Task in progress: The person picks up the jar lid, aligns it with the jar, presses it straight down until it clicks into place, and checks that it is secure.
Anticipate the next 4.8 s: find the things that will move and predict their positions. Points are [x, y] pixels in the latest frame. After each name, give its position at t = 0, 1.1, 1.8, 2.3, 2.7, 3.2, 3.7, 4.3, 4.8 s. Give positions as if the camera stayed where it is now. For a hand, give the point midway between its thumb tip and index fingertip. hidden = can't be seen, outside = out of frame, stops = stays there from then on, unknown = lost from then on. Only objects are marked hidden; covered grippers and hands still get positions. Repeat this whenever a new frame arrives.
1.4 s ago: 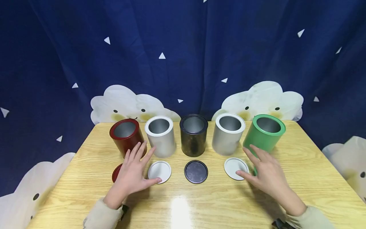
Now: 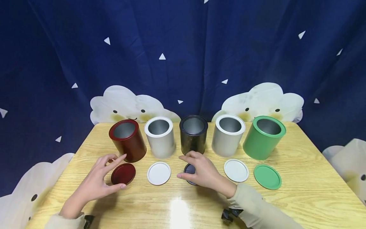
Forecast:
dark red round lid: [123, 174] [123, 174] [123, 174] [123, 174] [123, 174] [123, 175] [124, 173] [123, 169] [122, 164]
left hand: [128, 170] [119, 171] [116, 174] [118, 175] [118, 178] [119, 178] [119, 177] [116, 171] [114, 166]
right hand: [180, 167] [148, 171] [137, 174] [135, 175] [136, 177] [134, 178] [131, 178] [130, 170] [130, 164]

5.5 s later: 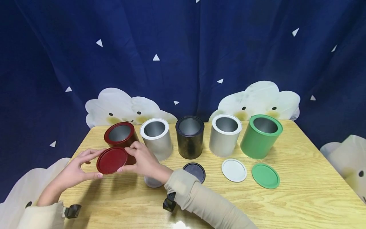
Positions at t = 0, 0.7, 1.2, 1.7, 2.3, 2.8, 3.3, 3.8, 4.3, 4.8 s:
dark red round lid: [112, 160] [111, 146] [113, 137] [115, 132] [118, 129] [118, 131] stops
left hand: [107, 162] [105, 149] [106, 140] [110, 134] [112, 133] stops
right hand: [123, 160] [123, 145] [123, 136] [125, 130] stops

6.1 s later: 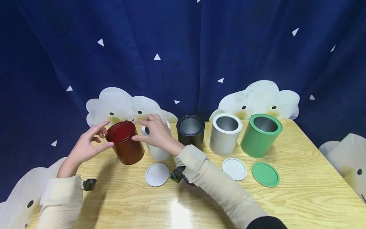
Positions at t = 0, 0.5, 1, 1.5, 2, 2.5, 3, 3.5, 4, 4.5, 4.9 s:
left hand: [112, 134] [116, 138] [122, 145] [129, 151] [138, 157] [146, 166] [148, 170] [149, 172] [151, 175] stops
right hand: [137, 129] [142, 134] [151, 139] [158, 144] [165, 150] [165, 164] [167, 170] [168, 173] stops

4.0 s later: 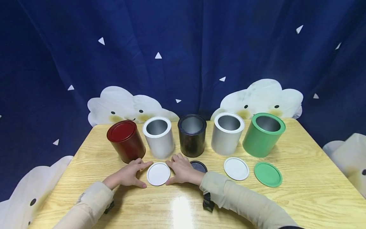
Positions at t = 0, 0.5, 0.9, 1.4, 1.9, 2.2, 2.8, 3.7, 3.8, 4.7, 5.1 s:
white round lid: [158, 174] [158, 174] [158, 172] [158, 172] [157, 170] [157, 168] [155, 164] [155, 153] [155, 151] [155, 137] [155, 131]
left hand: [152, 174] [153, 174] [154, 173] [153, 172] [153, 169] [152, 168] [150, 164] [150, 154] [150, 153] [149, 139] [149, 134]
right hand: [168, 174] [167, 175] [167, 173] [166, 172] [167, 169] [166, 167] [166, 163] [166, 152] [166, 151] [166, 137] unknown

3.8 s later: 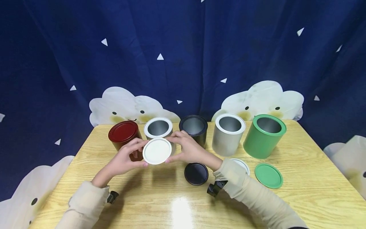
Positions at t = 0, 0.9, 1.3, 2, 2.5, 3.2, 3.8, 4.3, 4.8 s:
white round lid: [157, 151] [157, 138] [157, 131] [158, 126] stops
left hand: [151, 154] [151, 139] [151, 134] [152, 128] [154, 128] [154, 128] [154, 129] [152, 130] [152, 127]
right hand: [167, 151] [168, 137] unknown

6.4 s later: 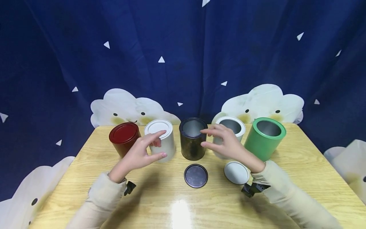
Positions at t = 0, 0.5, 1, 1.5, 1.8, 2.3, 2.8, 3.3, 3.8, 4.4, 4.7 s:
left hand: [167, 144] [177, 154] [180, 163] [183, 166] [185, 171] [186, 173] [189, 173] [190, 174] [191, 173] stops
right hand: [204, 139] [213, 146] [216, 156] [214, 167] [211, 172] [208, 175] [205, 174] [203, 175] [203, 174] stops

